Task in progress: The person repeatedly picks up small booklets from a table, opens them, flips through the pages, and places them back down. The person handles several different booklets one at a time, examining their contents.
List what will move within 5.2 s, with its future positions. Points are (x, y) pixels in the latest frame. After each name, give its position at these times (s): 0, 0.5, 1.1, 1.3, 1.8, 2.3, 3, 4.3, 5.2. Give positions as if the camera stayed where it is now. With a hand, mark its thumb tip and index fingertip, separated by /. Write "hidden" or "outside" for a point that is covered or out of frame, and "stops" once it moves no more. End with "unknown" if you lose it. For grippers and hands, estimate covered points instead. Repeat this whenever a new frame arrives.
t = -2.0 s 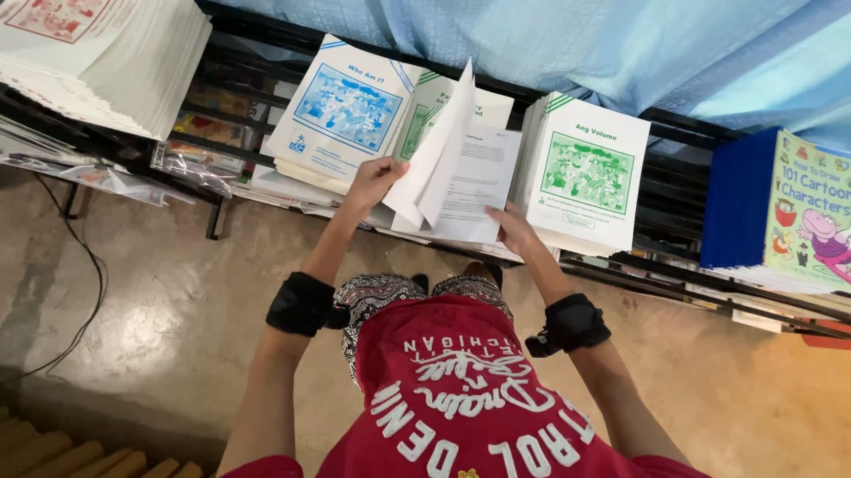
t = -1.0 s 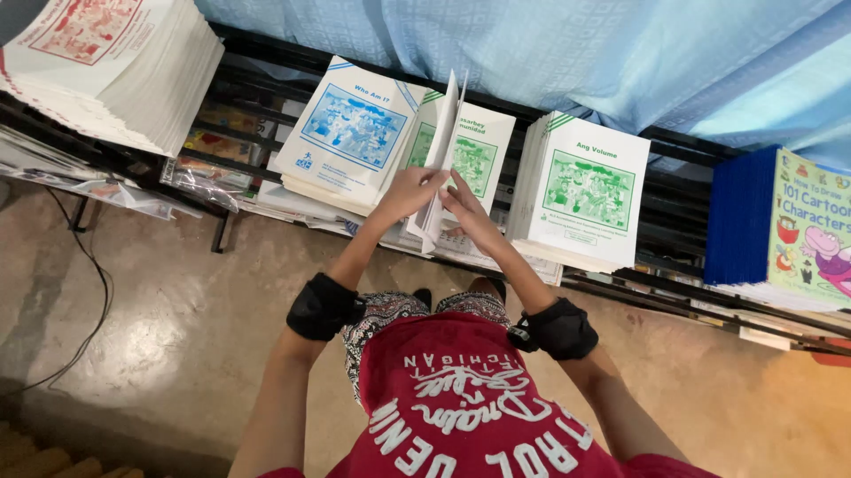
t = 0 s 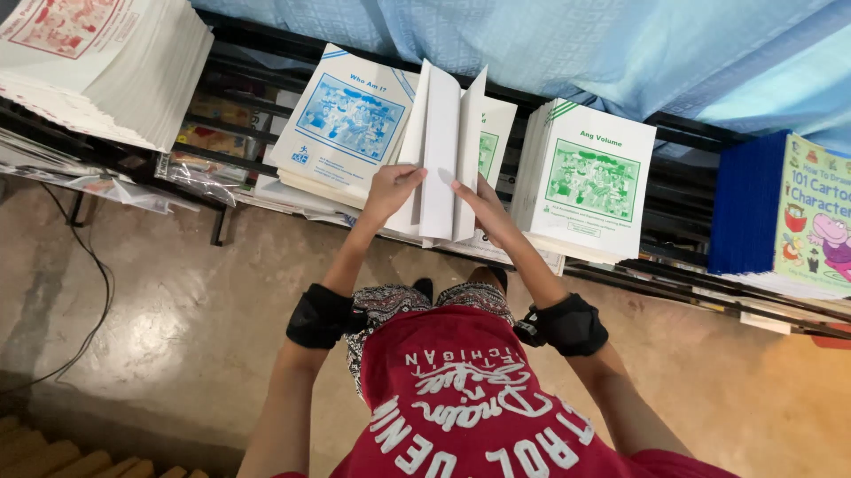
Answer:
green Sukat-Linyar, Perimeter at Circumference booklet: (447, 157) (452, 158) (455, 160) (463, 165) (451, 168) (434, 184) (510, 191) (577, 191) (586, 181)
left hand: (424, 172)/(420, 174) (430, 174)/(427, 181) (407, 171)/(409, 174) (427, 175)/(423, 184) (386, 175)/(393, 176) (355, 205)/(347, 184) (471, 231)/(446, 184) (524, 252)/(514, 206) (466, 216)/(449, 196)
right hand: (455, 182)/(465, 170) (460, 186)/(474, 174) (494, 194)/(493, 196) (489, 195)/(490, 195) (515, 193)/(497, 198) (501, 227)/(497, 219) (547, 251)/(546, 238) (615, 240)/(620, 218) (611, 227)/(629, 193)

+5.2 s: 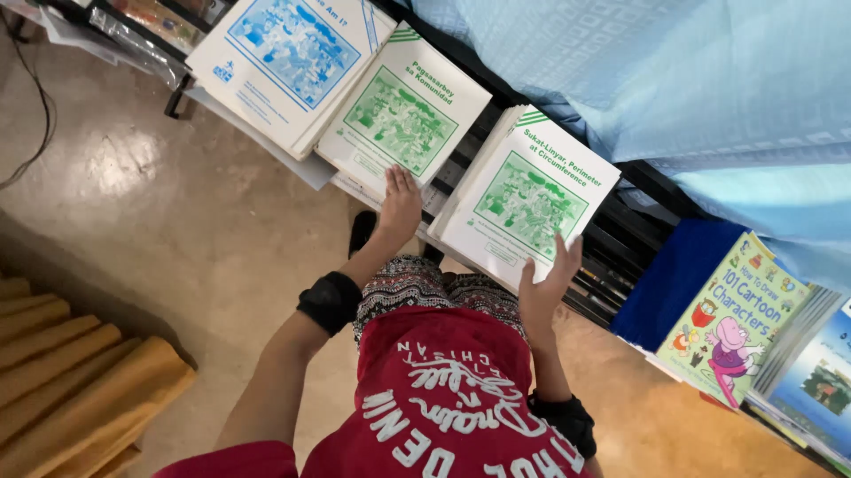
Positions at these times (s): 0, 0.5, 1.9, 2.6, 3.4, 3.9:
green Pagsasarbey sa Komunidad booklet: (402, 122) (400, 130) (342, 138) (338, 130) (308, 105) (324, 118)
left hand: (413, 194)/(401, 167) (412, 206)/(407, 177) (407, 198)/(405, 192) (283, 112)/(297, 102) (346, 146)/(347, 153) (350, 153)/(354, 151)
right hand: (531, 260)/(558, 233) (438, 242)/(443, 216) (392, 208)/(393, 203) (422, 211)/(432, 197) (342, 166)/(365, 157) (361, 166)/(406, 159)

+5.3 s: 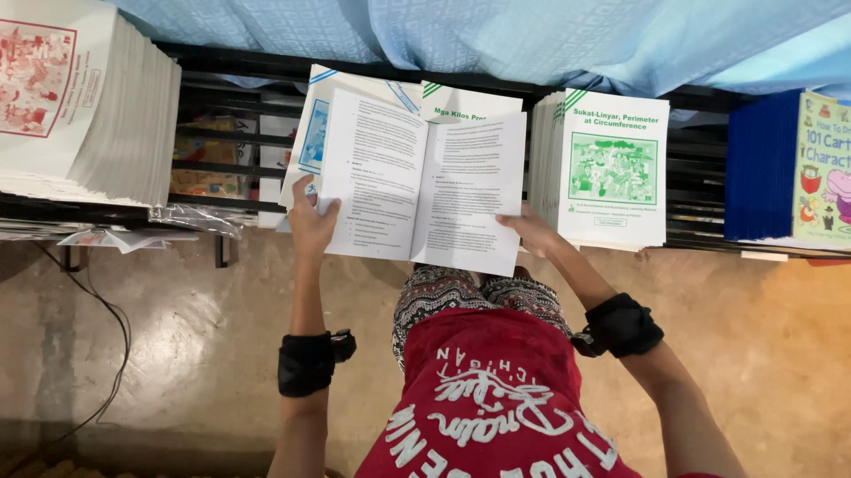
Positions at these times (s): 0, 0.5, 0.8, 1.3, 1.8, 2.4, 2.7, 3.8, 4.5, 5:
green Pagsasarbey sa Komunidad booklet: (422, 182) (428, 177) (480, 180) (600, 184) (607, 186) stops
green Mga Kilos Protesta booklet: (469, 126) (469, 126) (469, 126) (469, 126) (469, 126) (469, 126) (469, 126) (476, 170) (423, 192) (419, 196)
left hand: (335, 200)/(310, 176) (351, 201)/(349, 173) (476, 228)/(469, 190) (541, 226)/(528, 205) (551, 227)/(543, 196) (551, 234)/(522, 206) (547, 226)/(525, 206) (441, 214)/(438, 216) (328, 242)/(329, 250) (329, 244)/(317, 202)
right hand: (495, 216)/(492, 204) (494, 215)/(487, 203) (510, 201)/(502, 190) (632, 208)/(628, 188) (646, 211)/(639, 195) (646, 223)/(637, 199) (652, 220)/(637, 198) (636, 206)/(646, 178) (492, 232)/(500, 195) (489, 230)/(496, 210)

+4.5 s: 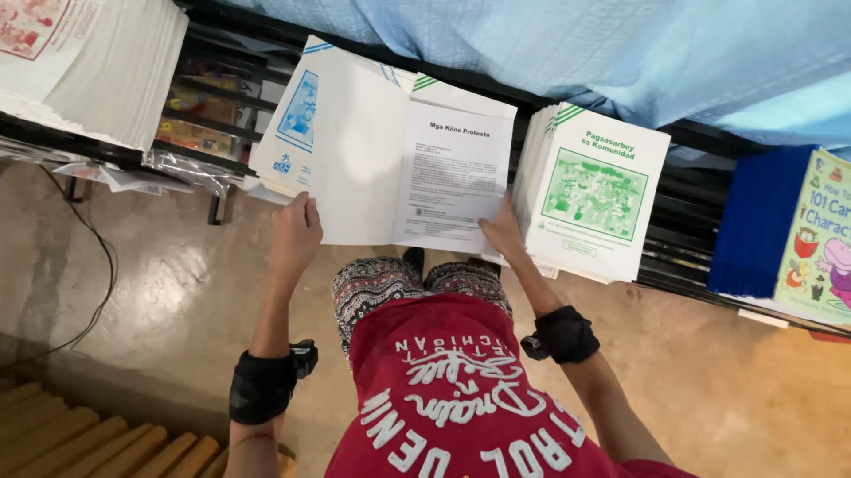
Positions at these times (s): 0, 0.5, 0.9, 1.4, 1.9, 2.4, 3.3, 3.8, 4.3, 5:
green Mga Kilos Protesta booklet: (415, 166) (409, 169) (425, 164) (426, 171) (426, 175) (425, 173) (443, 184) (465, 169) (573, 201) (581, 190)
left hand: (313, 199)/(312, 208) (312, 201)/(305, 157) (426, 195)/(429, 190) (420, 192)/(415, 202) (415, 197)/(417, 198) (371, 179)/(370, 185) (376, 170)/(384, 143) (400, 204)/(403, 188) (514, 232)/(513, 208) (519, 230)/(524, 193)
right hand: (481, 219)/(495, 185) (477, 216)/(488, 198) (422, 220)/(435, 186) (428, 218)/(450, 180) (427, 214)/(451, 184) (473, 219)/(471, 200) (485, 232)/(483, 208) (509, 222)/(509, 192) (611, 245)/(617, 222) (630, 231)/(632, 223)

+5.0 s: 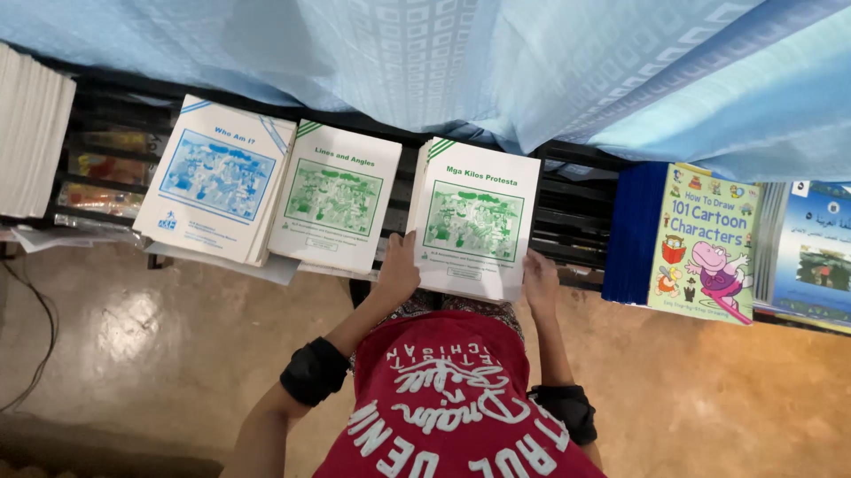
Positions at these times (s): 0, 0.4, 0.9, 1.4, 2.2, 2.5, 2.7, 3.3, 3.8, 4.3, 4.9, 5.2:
green Lines and Angles booklet: (332, 198) (332, 198) (332, 198) (325, 200) (301, 211) (302, 209) (270, 204) (231, 223) (276, 215) (297, 216) stops
left hand: (411, 267)/(412, 231) (415, 276)/(411, 239) (390, 244)/(360, 214) (379, 246)/(362, 220) (266, 236)/(282, 241) (261, 229)/(271, 226) (195, 229)/(197, 239) (249, 232)/(263, 216) (292, 222)/(293, 225) (293, 229)/(294, 233) (209, 224)/(216, 231) (212, 229)/(213, 231)
right hand: (527, 258)/(530, 249) (516, 270)/(526, 248) (507, 265)/(528, 235) (401, 275)/(398, 254) (386, 245)/(408, 221) (388, 235)/(397, 231) (374, 244)/(392, 236) (285, 255)/(291, 236) (293, 236)/(334, 214) (312, 230)/(357, 211) (383, 246)/(390, 238) (385, 248)/(394, 237)

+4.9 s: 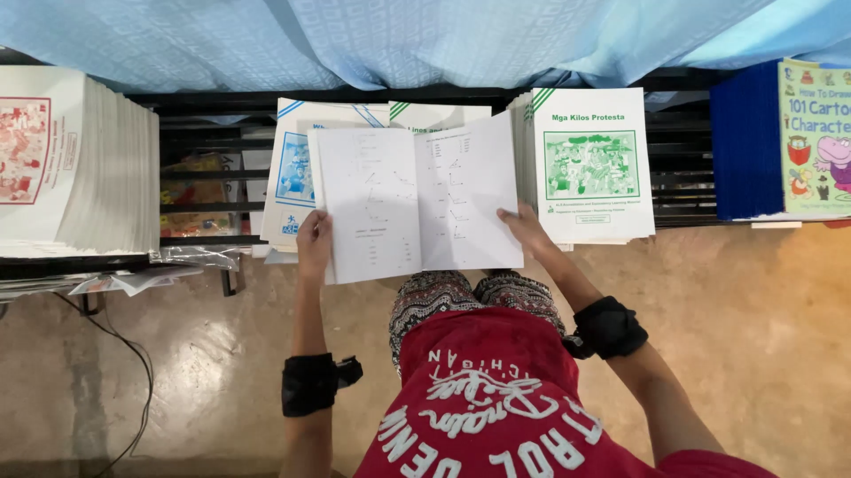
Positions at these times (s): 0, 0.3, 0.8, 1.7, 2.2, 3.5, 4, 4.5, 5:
green Lines and Angles booklet: (419, 199) (420, 197) (489, 187) (581, 169) (574, 172) (583, 177) stops
green Lines and Angles booklet: (440, 139) (440, 139) (440, 139) (440, 139) (440, 139) (436, 198) (429, 205) (406, 198) (403, 190)
left hand: (329, 217)/(334, 224) (333, 222)/(333, 224) (466, 224)/(450, 188) (521, 223)/(520, 188) (472, 204)/(453, 186) (393, 248)/(388, 269) (371, 248)/(374, 255) (356, 257)/(367, 232) (409, 228)/(408, 231)
right hand: (497, 210)/(496, 203) (499, 213)/(499, 202) (532, 205)/(523, 195) (625, 206)/(630, 180) (623, 210)/(633, 179) (476, 228)/(493, 197) (485, 217)/(492, 213) (456, 228)/(454, 217) (411, 259)/(422, 201)

